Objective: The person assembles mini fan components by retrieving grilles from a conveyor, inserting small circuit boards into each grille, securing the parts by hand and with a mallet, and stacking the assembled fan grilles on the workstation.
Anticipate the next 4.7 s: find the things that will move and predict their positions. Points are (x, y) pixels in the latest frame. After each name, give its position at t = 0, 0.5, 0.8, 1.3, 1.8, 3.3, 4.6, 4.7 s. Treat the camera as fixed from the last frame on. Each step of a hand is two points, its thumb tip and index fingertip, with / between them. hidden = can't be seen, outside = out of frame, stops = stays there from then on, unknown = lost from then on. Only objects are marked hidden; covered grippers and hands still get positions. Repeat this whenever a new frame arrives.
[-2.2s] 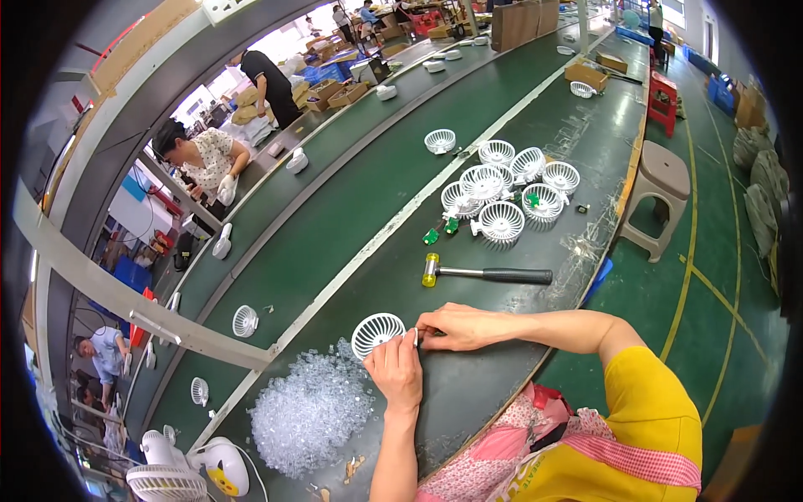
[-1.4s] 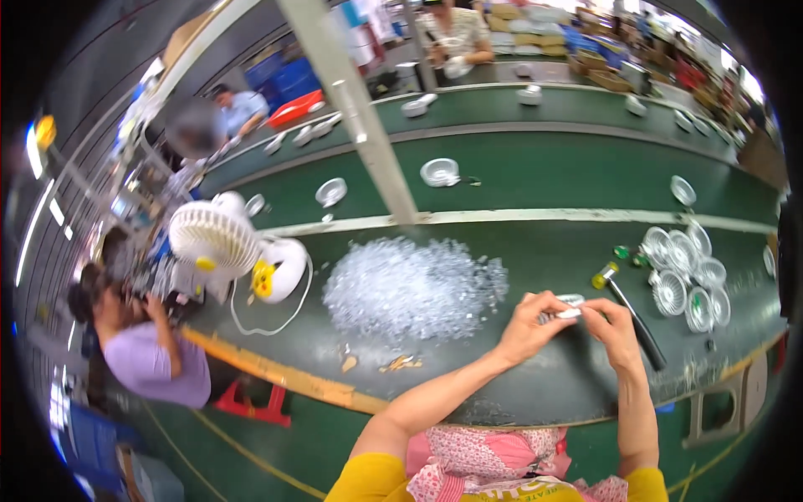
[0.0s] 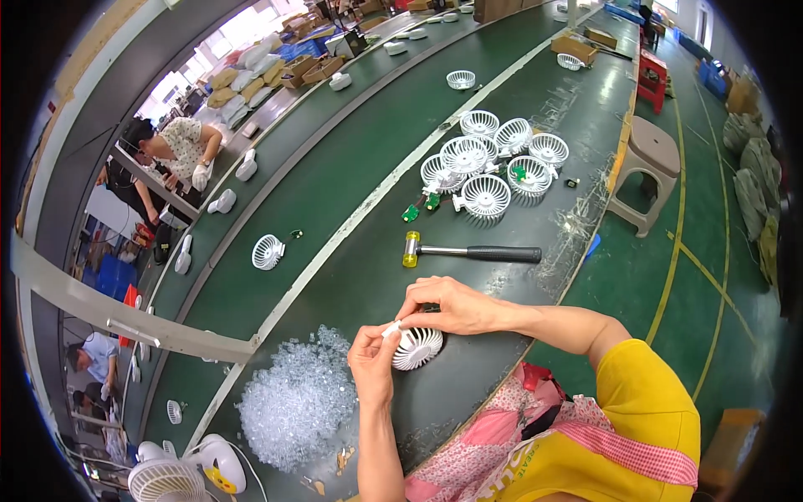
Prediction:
yellow-headed mallet with black grip: (470, 252) (470, 252) (447, 251) (443, 266) (436, 270) stops
white round fan grille: (415, 345) (412, 324) (412, 325) (411, 329) (408, 336) (312, 185) stops
white round fan grille: (267, 251) (267, 251) (267, 251) (267, 251) (267, 251) (267, 251) (270, 230) (281, 221)
white round fan grille: (210, 333) (210, 333) (210, 333) (210, 333) (210, 333) (210, 333) (296, 206) (309, 203)
left hand: (395, 333)/(391, 326) (426, 335)/(407, 319) (429, 340)/(411, 321) (351, 321)/(340, 314) (321, 311)/(316, 314) (390, 311)/(377, 297) (405, 305)/(397, 293) (407, 304)/(400, 293)
right hand: (406, 326)/(404, 321) (441, 276)/(431, 258) (459, 254)/(449, 241) (451, 262)/(439, 247) (402, 306)/(399, 301) (337, 185)/(326, 172) (303, 230)/(303, 224) (310, 228)/(312, 222)

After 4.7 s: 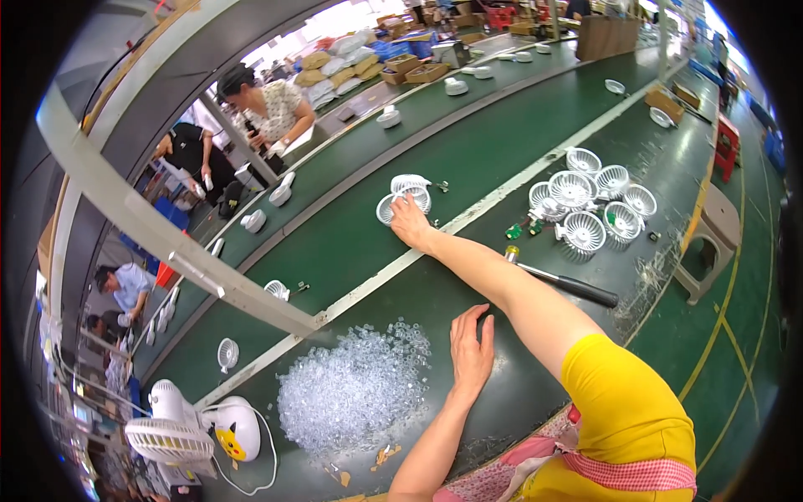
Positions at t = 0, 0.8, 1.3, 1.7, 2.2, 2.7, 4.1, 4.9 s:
white round fan grille: (391, 210) (469, 308) (464, 319) (450, 324) (487, 329) (498, 326) (482, 341) (490, 341)
white round fan grille: (414, 200) (561, 189) stops
left hand: (490, 319)/(485, 307) (488, 334)/(481, 305) (480, 326)/(480, 310) (467, 333)/(470, 318) (482, 336)/(473, 331) (498, 341)/(488, 326) (433, 317)/(429, 311) (460, 322)/(459, 312)
right hand: (397, 225)/(399, 220) (543, 236)/(531, 224) (504, 327)/(496, 298) (492, 331)/(490, 325) (493, 326)/(484, 327) (505, 307)/(500, 292) (489, 310)/(486, 304) (482, 311)/(477, 305)

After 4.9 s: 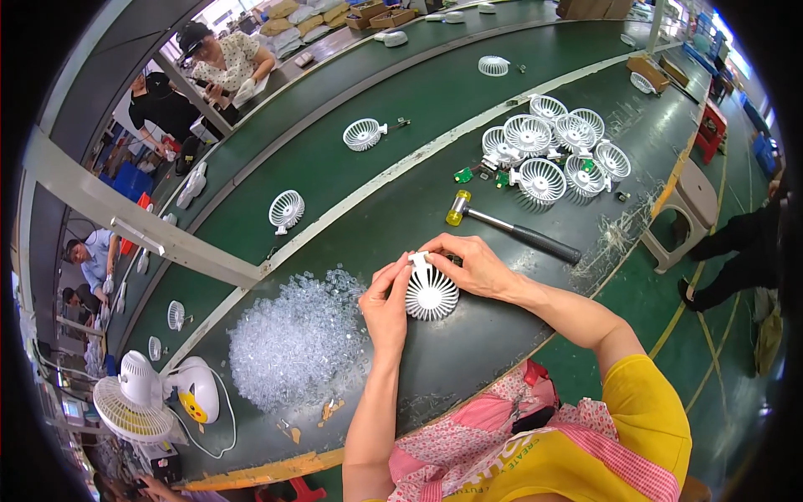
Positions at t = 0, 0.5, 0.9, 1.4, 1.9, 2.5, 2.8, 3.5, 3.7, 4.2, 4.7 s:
yellow-headed mallet with black grip: (513, 230) (513, 230) (513, 230) (513, 230) (513, 230) (513, 230) (513, 230) (513, 230) (513, 230) (516, 228) (495, 248)
white round fan grille: (429, 292) (487, 84) (558, 67) stops
white round fan grille: (363, 133) (363, 133) (391, 118) (307, 200) (407, 141) (416, 257) (401, 270) (427, 275) (437, 292) (441, 275) (439, 281)
white round fan grille: (286, 210) (286, 210) (286, 210) (327, 167) (478, 132) (487, 140) stops
left hand: (406, 270)/(406, 259) (403, 268)/(403, 255) (422, 267)/(422, 254) (430, 266)/(433, 257) (413, 265)/(414, 256) (440, 281)/(443, 264) (430, 285)/(433, 269) (430, 289)/(420, 282) (424, 285)/(413, 272) (452, 293)/(438, 273) (447, 289)/(432, 270)
right hand: (430, 259)/(425, 252) (437, 104)/(435, 91) (412, 129)/(411, 123) (338, 195)/(334, 190) (433, 149)/(434, 143) (450, 280)/(434, 249) (451, 284)/(449, 275) (443, 277)/(432, 276) (437, 267)/(434, 264) (507, 235)/(505, 211) (496, 257)/(491, 239)

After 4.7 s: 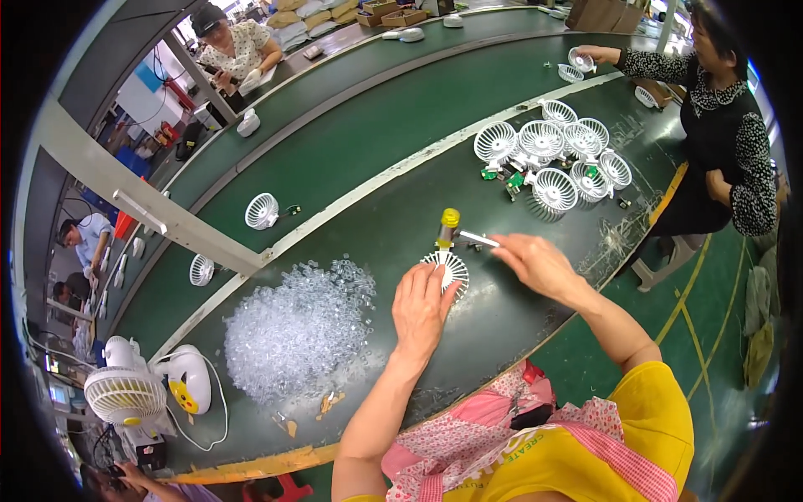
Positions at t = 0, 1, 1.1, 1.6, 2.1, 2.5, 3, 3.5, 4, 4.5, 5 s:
yellow-headed mallet with black grip: (499, 245) (530, 213) stops
white round fan grille: (443, 275) (448, 286) (447, 287) (547, 269) (509, 266) (432, 128) (361, 176) (552, 73) stops
white round fan grille: (261, 211) (261, 211) (261, 211) (261, 211) (261, 211) (261, 211) (261, 211) (261, 211) (344, 123) (347, 155) (556, 108)
white round fan grille: (201, 269) (201, 269) (201, 269) (201, 269) (201, 269) (201, 269) (201, 269) (201, 269) (201, 269) (367, 150) (545, 126)
left hand: (450, 284)/(437, 264) (404, 260)/(407, 249) (405, 260)/(408, 251) (404, 264)/(404, 254) (409, 262)/(410, 250) (424, 257)/(422, 242) (432, 259)/(431, 246) (435, 260)/(436, 248) (432, 261)/(429, 247) (433, 263)/(436, 251) (430, 263)/(428, 249)
right hand: (500, 254)/(495, 237) (439, 259)/(433, 249) (437, 261)/(431, 251) (434, 258)/(429, 250) (439, 236)/(430, 239) (427, 143)/(422, 133) (370, 211)/(365, 206) (416, 139)/(403, 121) (374, 151)/(373, 146) (343, 176)/(344, 169) (518, 143)/(516, 130)

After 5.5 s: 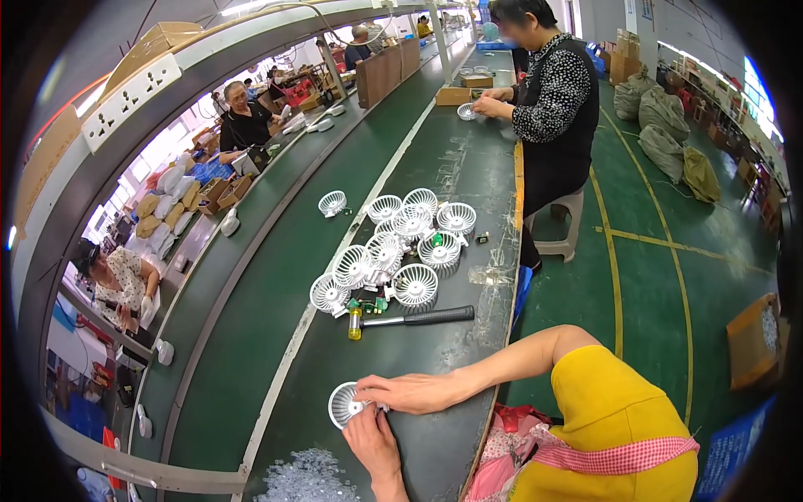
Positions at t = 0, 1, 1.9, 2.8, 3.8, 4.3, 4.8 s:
white round fan grille: (350, 404) (365, 414) (381, 409) (388, 412) (372, 439) (373, 435) (264, 346)
left hand: (380, 415)/(371, 403) (370, 419)/(360, 421) (406, 415)/(378, 408) (332, 441)/(324, 438) (341, 426)/(340, 417) (356, 422)/(349, 415) (347, 415)/(330, 406)
right hand: (391, 407)/(362, 396) (372, 410)/(364, 413) (418, 321)/(401, 310) (393, 352)/(377, 346) (363, 412)/(354, 407) (365, 408)/(357, 405) (275, 331)/(266, 323)

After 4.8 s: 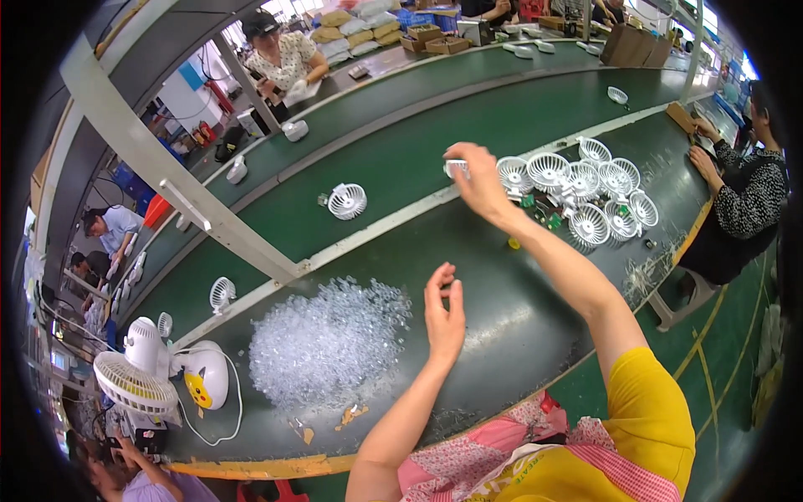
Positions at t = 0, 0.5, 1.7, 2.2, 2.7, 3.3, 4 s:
yellow-headed mallet with black grip: (521, 245) (521, 245) (521, 245) (521, 245) (521, 245) (521, 245) (547, 272)
white round fan grille: (458, 168) (543, 120) stops
white round fan grille: (346, 201) (376, 196) (451, 282) (441, 276) (471, 280) (490, 284) (485, 288)
left hand: (455, 284)/(444, 265) (448, 282)/(449, 272) (462, 305)/(470, 286) (456, 299)/(461, 279) (475, 300)/(468, 296) (486, 312)/(479, 290) (491, 314)/(480, 292)
right hand: (450, 169)/(448, 157) (381, 211)/(377, 207) (482, 297)/(474, 283) (478, 302)/(477, 295) (488, 290)/(477, 289) (509, 277)/(508, 268) (539, 275)/(536, 262)

